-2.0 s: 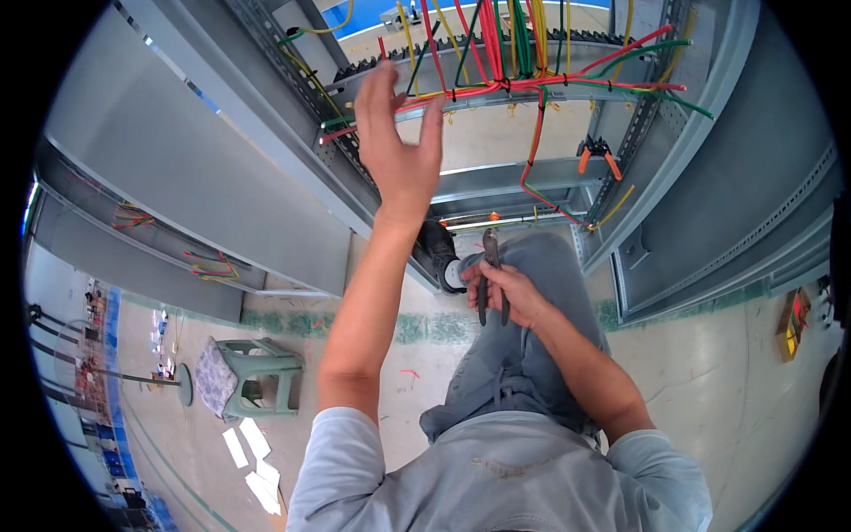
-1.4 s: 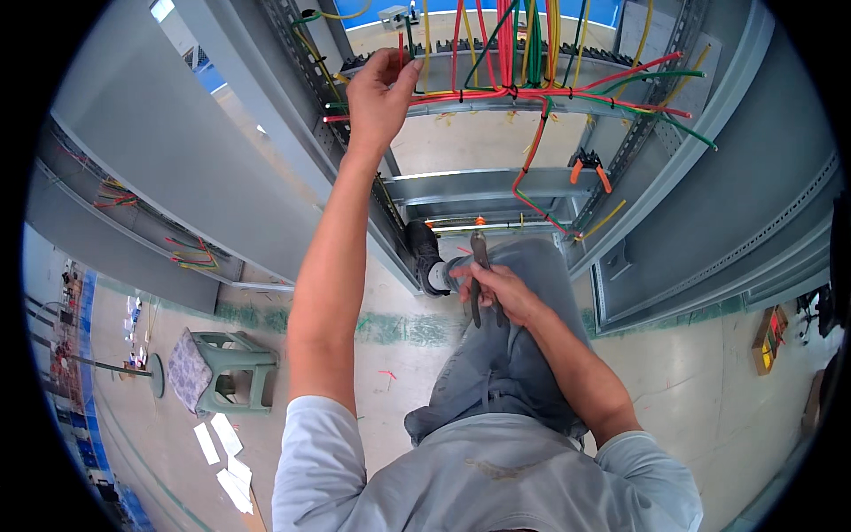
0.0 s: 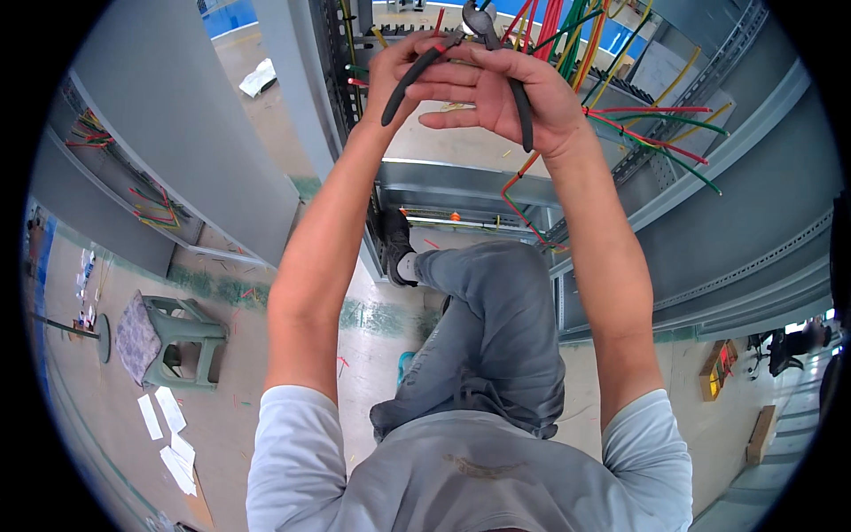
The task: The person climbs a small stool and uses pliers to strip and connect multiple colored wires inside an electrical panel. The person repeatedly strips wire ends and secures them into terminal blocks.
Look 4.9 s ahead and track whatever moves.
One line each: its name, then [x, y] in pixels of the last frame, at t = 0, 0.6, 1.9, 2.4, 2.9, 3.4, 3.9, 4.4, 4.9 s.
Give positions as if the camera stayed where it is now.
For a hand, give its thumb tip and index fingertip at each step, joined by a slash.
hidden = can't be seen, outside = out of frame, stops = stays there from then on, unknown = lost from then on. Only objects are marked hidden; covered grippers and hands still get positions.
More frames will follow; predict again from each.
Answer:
black-handled cutting pliers: [476, 56] [464, 78] [449, 64] [527, 188] [490, 230] [468, 177] [453, 55] [456, 64] [494, 139]
left hand: [436, 55]/[445, 43] [448, 31]/[457, 21] [441, 37]/[455, 25] [465, 30]/[469, 30] [479, 31]/[480, 19] [463, 29]/[474, 31] [429, 24]/[459, 36] [441, 42]/[458, 44] [462, 42]/[467, 28]
right hand: [482, 46]/[429, 50] [477, 76]/[423, 78] [448, 39]/[419, 59] [520, 180]/[508, 193] [483, 218]/[467, 244] [459, 180]/[425, 182] [457, 52]/[417, 60] [462, 50]/[417, 58] [473, 135]/[472, 164]

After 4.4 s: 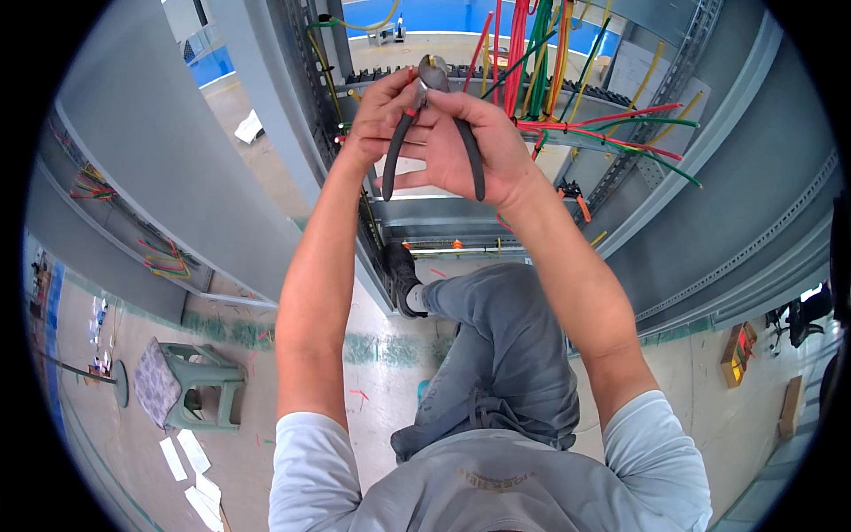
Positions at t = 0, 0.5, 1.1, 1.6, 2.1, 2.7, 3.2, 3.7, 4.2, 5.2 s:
black-handled cutting pliers: [432, 106] [478, 172] [491, 287] [512, 263] [464, 107] [466, 103] [478, 119] [528, 277] [506, 306] [485, 93]
left hand: [420, 83]/[436, 82] [439, 81]/[442, 65] [474, 84]/[436, 53] [466, 68]/[468, 63] [460, 81]/[473, 71] [458, 83]/[470, 77] [460, 89]/[471, 78] [487, 138]/[461, 100] [491, 75]/[478, 69] [471, 80]/[477, 70]
right hand: [437, 92]/[396, 106] [457, 171]/[460, 198] [482, 282]/[461, 283] [504, 255]/[482, 256] [471, 89]/[422, 114] [478, 82]/[424, 109] [472, 89]/[452, 109] [520, 268]/[502, 259] [498, 305]/[474, 298] [489, 88]/[447, 95]

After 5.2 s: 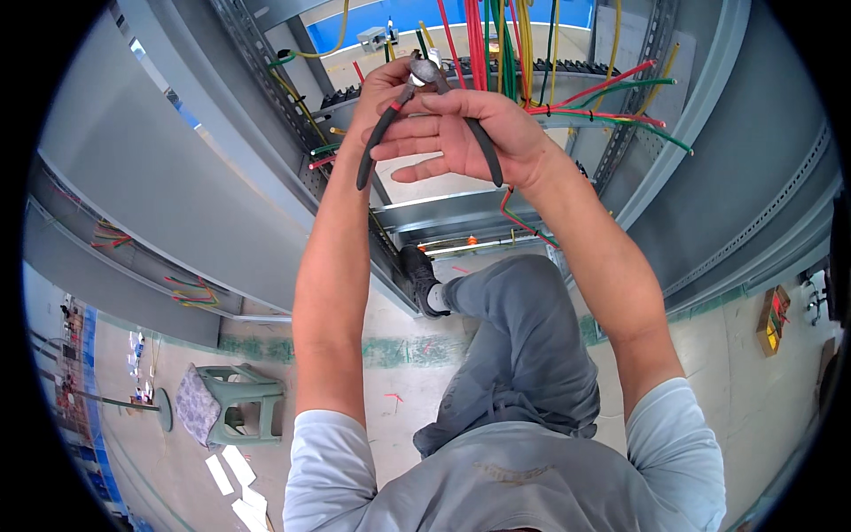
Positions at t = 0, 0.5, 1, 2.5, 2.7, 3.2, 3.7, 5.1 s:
black-handled cutting pliers: [427, 101] [437, 106] [489, 121] [493, 257] [500, 255] [511, 253] [527, 273] [449, 85]
left hand: [429, 84]/[434, 72] [432, 81]/[440, 71] [447, 81]/[450, 62] [403, 83]/[392, 95] [404, 94]/[395, 103] [454, 85]/[421, 66] [451, 64]/[456, 61] [430, 73]/[449, 70]
right hand: [429, 95]/[391, 112] [434, 95]/[402, 110] [476, 113]/[476, 141] [472, 263]/[476, 264] [480, 258]/[483, 259] [492, 251]/[487, 252] [518, 269]/[499, 259] [447, 70]/[408, 81]

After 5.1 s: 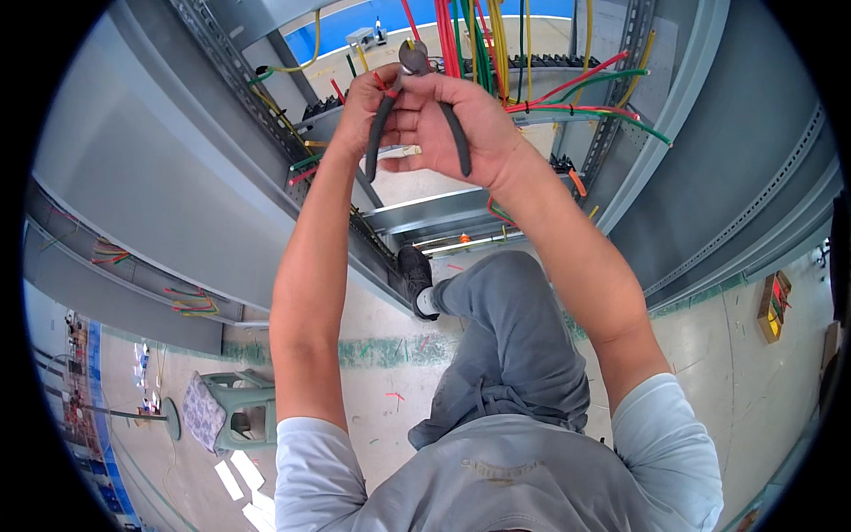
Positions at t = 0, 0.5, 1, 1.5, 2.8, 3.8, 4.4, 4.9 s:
black-handled cutting pliers: [415, 93] [465, 127] [527, 254] [542, 250] [487, 79] [469, 39] [463, 34] [460, 36]
left hand: [402, 79]/[421, 75] [422, 79]/[423, 70] [413, 120]/[396, 112] [449, 107]/[411, 92] [427, 47]/[447, 51] [435, 48]/[449, 47] [435, 44]/[447, 38] [433, 46]/[444, 40]
right hand: [411, 78]/[375, 92] [458, 123]/[453, 163] [516, 249]/[510, 257] [532, 247]/[525, 253] [485, 93]/[497, 98] [491, 54]/[503, 15] [481, 48]/[495, 18] [484, 47]/[495, 23]

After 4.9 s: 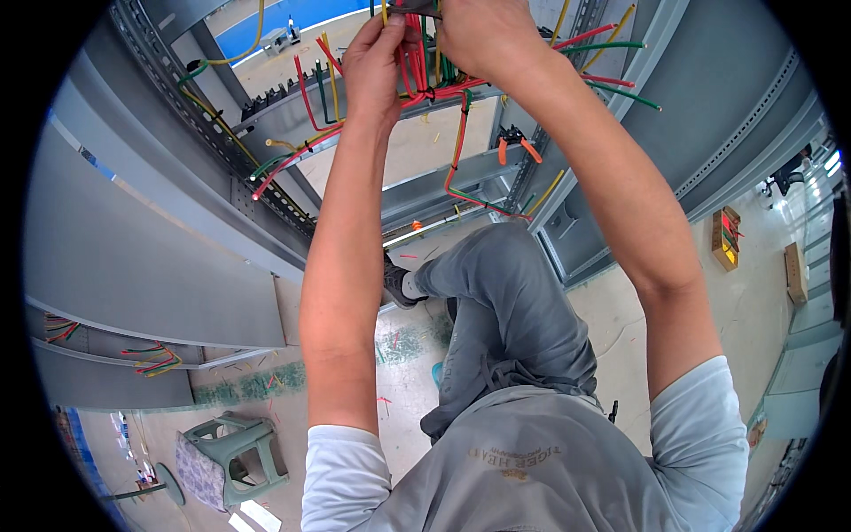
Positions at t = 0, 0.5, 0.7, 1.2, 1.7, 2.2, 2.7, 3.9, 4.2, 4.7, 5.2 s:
black-handled cutting pliers: [428, 7] [429, 8] [429, 8] [432, 11] [429, 10] [430, 14] [434, 8] [528, 232] [527, 232] [516, 182] [435, 65]
left hand: [396, 18]/[406, 13] [397, 18]/[409, 15] [397, 18]/[411, 17] [397, 21]/[409, 17] [396, 21]/[407, 17] [396, 19]/[410, 19] [395, 17]/[405, 13] [418, 57]/[379, 39] [409, 32]/[395, 20] [421, 20]/[420, 14] [393, 17]/[412, 12]
right hand: [456, 18]/outside [462, 19]/[466, 2] [464, 21]/[465, 6] [473, 20]/outside [462, 19]/[464, 11] [452, 29]/[463, 5] [463, 25]/[466, 9] [519, 237]/[509, 243] [518, 233]/[508, 241] [506, 180]/[482, 187] [442, 54]/[391, 80]

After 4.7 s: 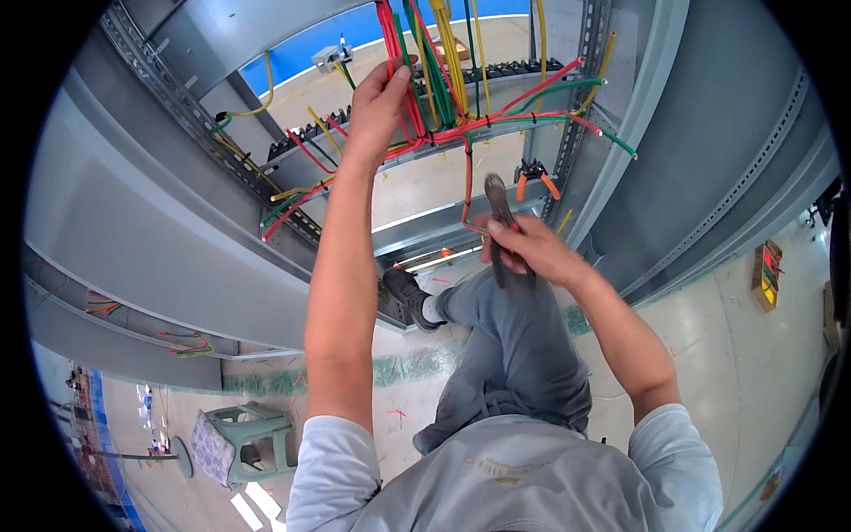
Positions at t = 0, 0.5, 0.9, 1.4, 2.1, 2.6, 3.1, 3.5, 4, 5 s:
black-handled cutting pliers: [505, 226] [408, 123] [409, 110] [410, 108] [414, 114] [408, 114] [481, 189] [497, 256] [411, 108] [423, 95]
left hand: [408, 71]/[414, 62] [380, 73]/[403, 62] [394, 82]/[404, 64] [393, 85]/[405, 71] [395, 86]/[410, 75] [402, 89]/[410, 75] [416, 109]/[380, 72] [402, 65]/[398, 54] [399, 69]/[417, 59] [407, 82]/[421, 63]
right hand: [490, 226]/[476, 229] [411, 113]/[371, 139] [413, 96]/[371, 124] [421, 83]/[380, 117] [422, 92]/[390, 116] [398, 103]/[373, 123] [474, 182]/[465, 215] [489, 250]/[463, 268] [413, 87]/[370, 110] [426, 71]/[379, 101]

